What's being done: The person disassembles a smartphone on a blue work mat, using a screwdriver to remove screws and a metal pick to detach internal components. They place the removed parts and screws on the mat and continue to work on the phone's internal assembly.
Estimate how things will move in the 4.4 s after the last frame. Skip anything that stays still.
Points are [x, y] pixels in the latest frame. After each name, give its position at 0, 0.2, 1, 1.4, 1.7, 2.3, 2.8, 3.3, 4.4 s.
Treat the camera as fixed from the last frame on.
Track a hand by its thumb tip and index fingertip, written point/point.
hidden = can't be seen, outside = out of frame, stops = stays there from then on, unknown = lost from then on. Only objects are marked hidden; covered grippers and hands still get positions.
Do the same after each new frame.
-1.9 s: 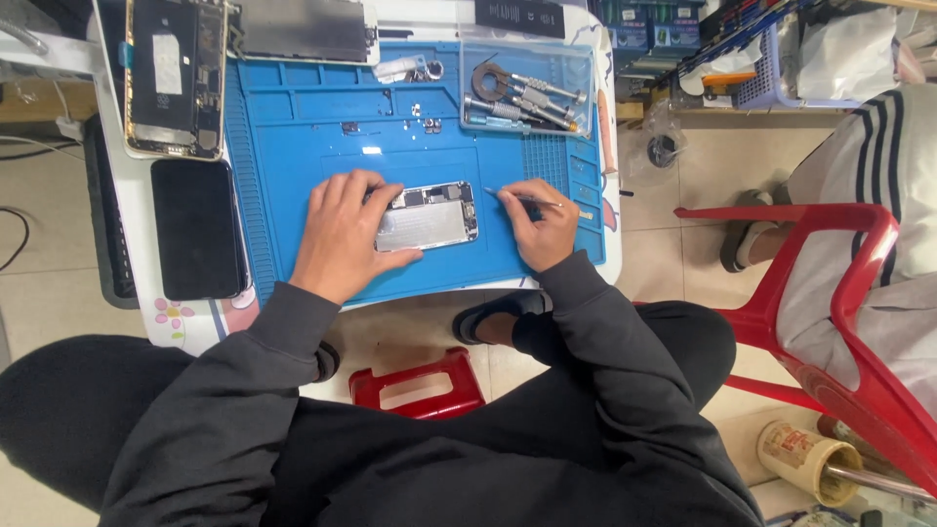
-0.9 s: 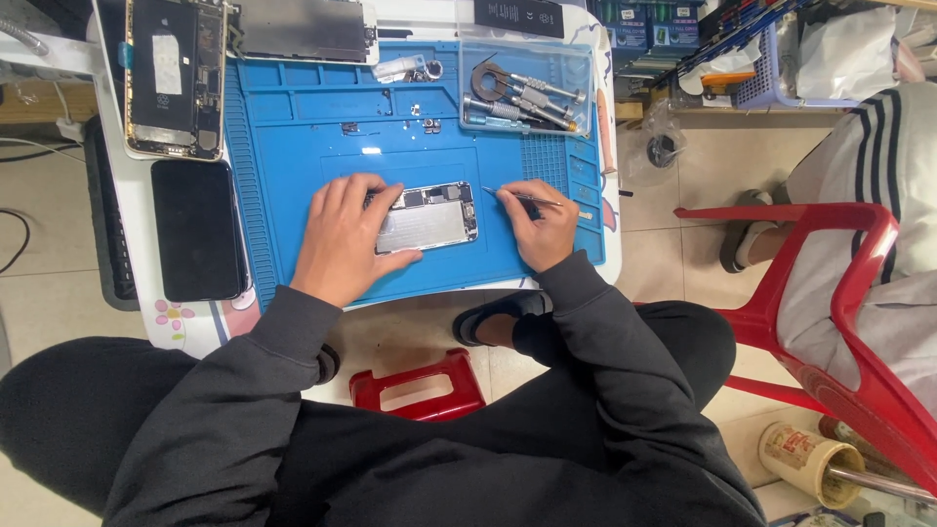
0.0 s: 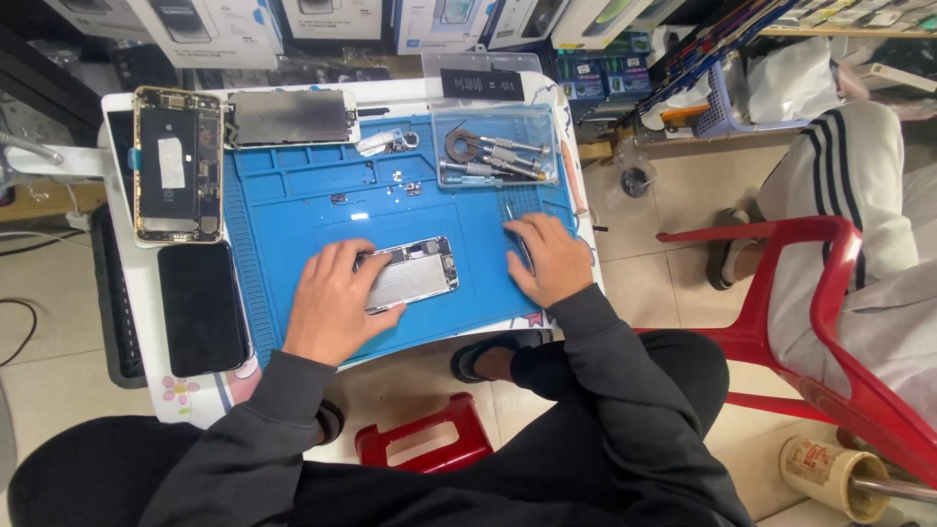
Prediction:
curved metal tweezers: [520, 239] [517, 239] [505, 230] [499, 225] stops
silver precision screwdriver: [511, 145] [511, 145] [511, 145] [504, 145] [506, 145] [462, 207] [452, 201] [445, 206] [418, 229]
left hand: [396, 308]/[384, 260] [403, 303]/[385, 256] [379, 306]/[384, 259] [402, 300]/[399, 260] [400, 298]/[399, 263] [402, 300]/[399, 248] [403, 301]/[401, 249] [406, 302]/[402, 251] [415, 298]/[402, 258]
right hand: [508, 251]/[507, 227] [507, 257]/[504, 223] [470, 210]/[476, 217] [519, 162]/[525, 162] [524, 147]/[527, 142] [449, 215]/[445, 202] [442, 202]/[441, 199] [433, 209]/[430, 207] [401, 238]/[402, 231]

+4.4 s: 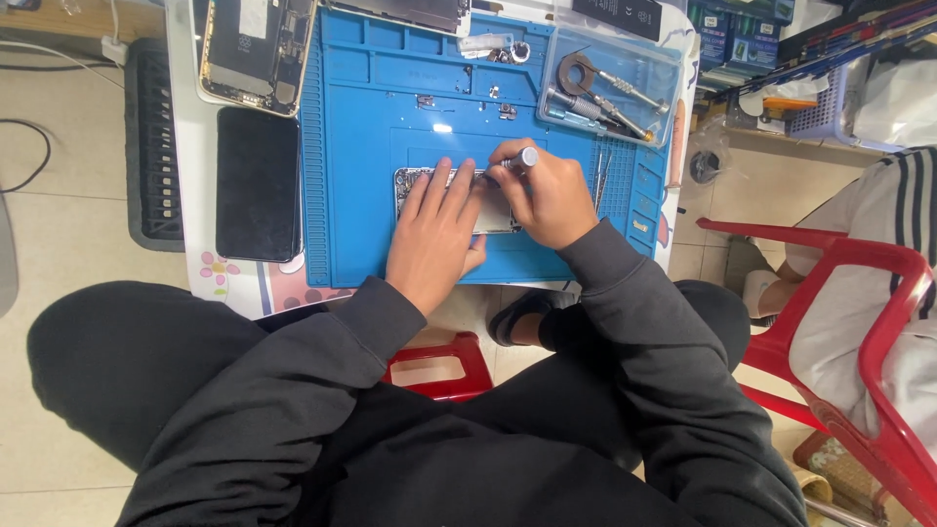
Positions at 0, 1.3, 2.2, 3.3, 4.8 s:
silver precision screwdriver: [515, 161] [495, 169] [492, 169] [489, 171] [630, 87]
right hand: [495, 167]/[496, 159] [495, 175]/[481, 143] [503, 152]/[498, 150] [505, 157]/[494, 145] [648, 115]/[644, 108]

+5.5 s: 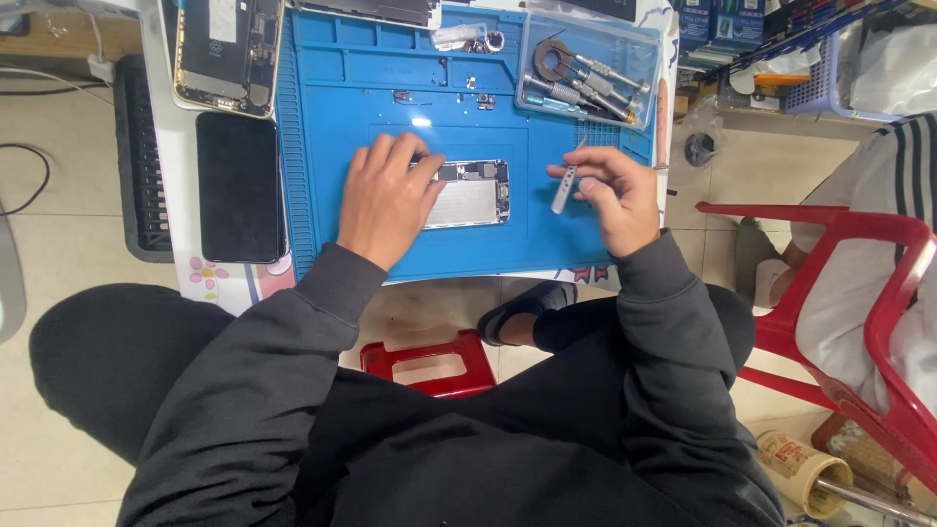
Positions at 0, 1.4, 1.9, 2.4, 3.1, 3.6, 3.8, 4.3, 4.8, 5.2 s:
curved metal tweezers: [567, 183] [504, 171] [506, 170] [502, 170] [507, 169] [505, 169] [504, 169] [512, 168] stops
right hand: [576, 178]/[561, 164] [483, 169]/[487, 167] [484, 167]/[487, 166] [483, 167]/[487, 168] [486, 164]/[491, 165] [484, 164]/[489, 166] [486, 165]/[489, 166] [491, 164]/[493, 169] [485, 169]/[483, 179] [493, 169]/[490, 163]

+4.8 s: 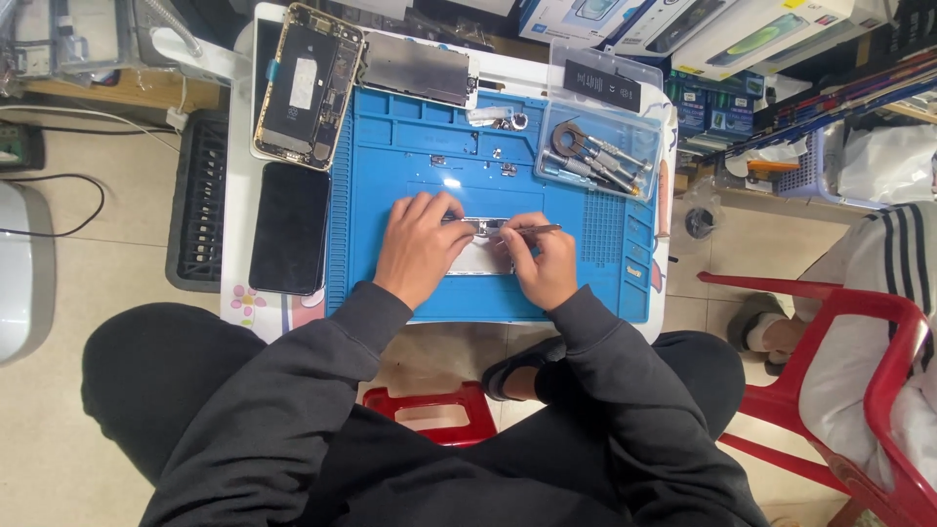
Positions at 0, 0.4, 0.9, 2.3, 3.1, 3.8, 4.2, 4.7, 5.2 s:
curved metal tweezers: [526, 230] [530, 231] [523, 238] [520, 240] [517, 246] [515, 250] [527, 244] [529, 240] [567, 232]
left hand: [470, 235]/[466, 235] [468, 235]/[465, 232] [464, 235]/[464, 227] [460, 234]/[465, 229] [460, 236]/[465, 231] [461, 234]/[465, 232] [481, 258]/[474, 232] [478, 243]/[476, 245] [484, 237]/[488, 237]
right hand: [505, 228]/[502, 236] [513, 228]/[509, 222] [504, 236]/[499, 238] [504, 237]/[503, 236] [502, 244]/[503, 242] [502, 245]/[499, 245] [514, 240]/[509, 241] [517, 233]/[507, 243] [555, 226]/[546, 224]

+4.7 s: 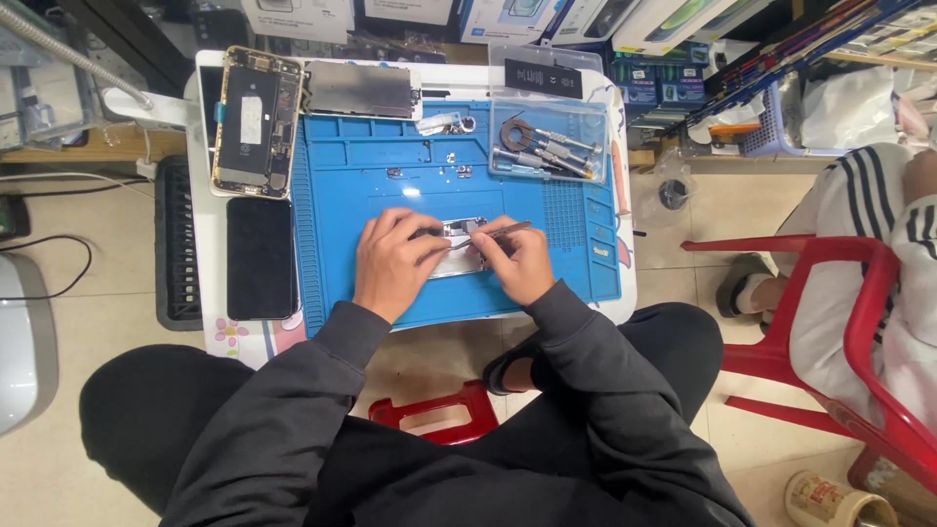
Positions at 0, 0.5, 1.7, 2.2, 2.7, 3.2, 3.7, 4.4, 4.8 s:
curved metal tweezers: [492, 236] [524, 223] [520, 261] [511, 253] [510, 251] [542, 242] [561, 243] [560, 244] [519, 253]
left hand: [444, 245]/[442, 248] [446, 239]/[449, 239] [452, 240]/[452, 244] [454, 245]/[453, 246] [455, 248]/[454, 249] [454, 251]/[450, 228] [430, 237]/[437, 230] [433, 237]/[437, 228] [431, 236]/[441, 224]
right hand: [479, 231]/[472, 242] [511, 219]/[504, 218] [486, 254]/[483, 251] [479, 251]/[477, 251] [479, 251]/[477, 251] [513, 237]/[510, 238] [533, 236]/[532, 238] [533, 236]/[533, 238] [495, 243]/[491, 238]

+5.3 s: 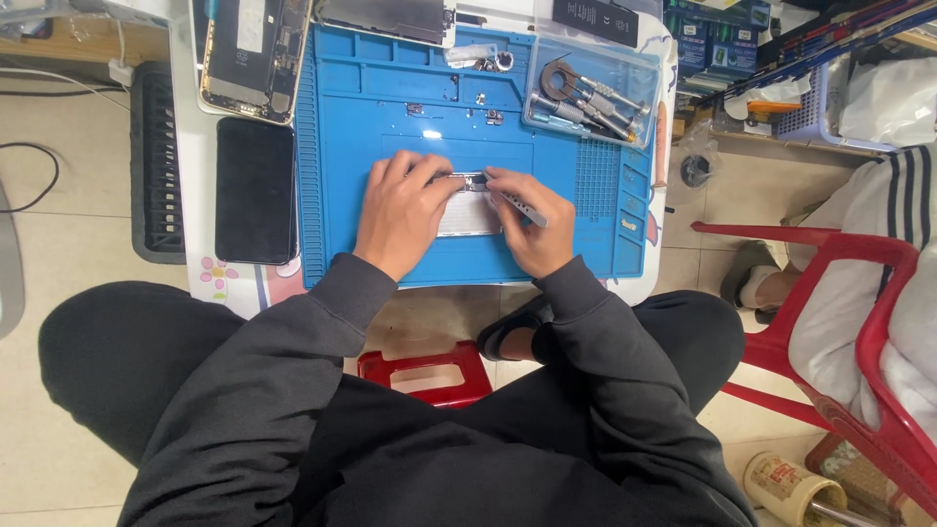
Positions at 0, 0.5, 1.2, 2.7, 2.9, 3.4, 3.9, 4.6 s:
opened silver smartphone housing: [451, 203] [451, 203] [451, 203] [433, 213] stops
curved metal tweezers: [515, 203] [519, 197] [527, 190] [467, 200] [465, 202] [459, 207] stops
phone logic board: [463, 183] [463, 183] [463, 183] [420, 181] stops
left hand: [447, 188]/[457, 187] [448, 188]/[457, 189] [448, 188]/[457, 185] [382, 228]/[374, 199] [398, 234]/[382, 204] [397, 217]/[380, 201] [406, 219]/[385, 201] [393, 194]/[387, 196]
right hand: [494, 189]/[486, 184] [497, 186]/[490, 183] [501, 181]/[497, 182] [456, 205]/[453, 198] [452, 208]/[450, 202] [450, 211]/[452, 207] stops

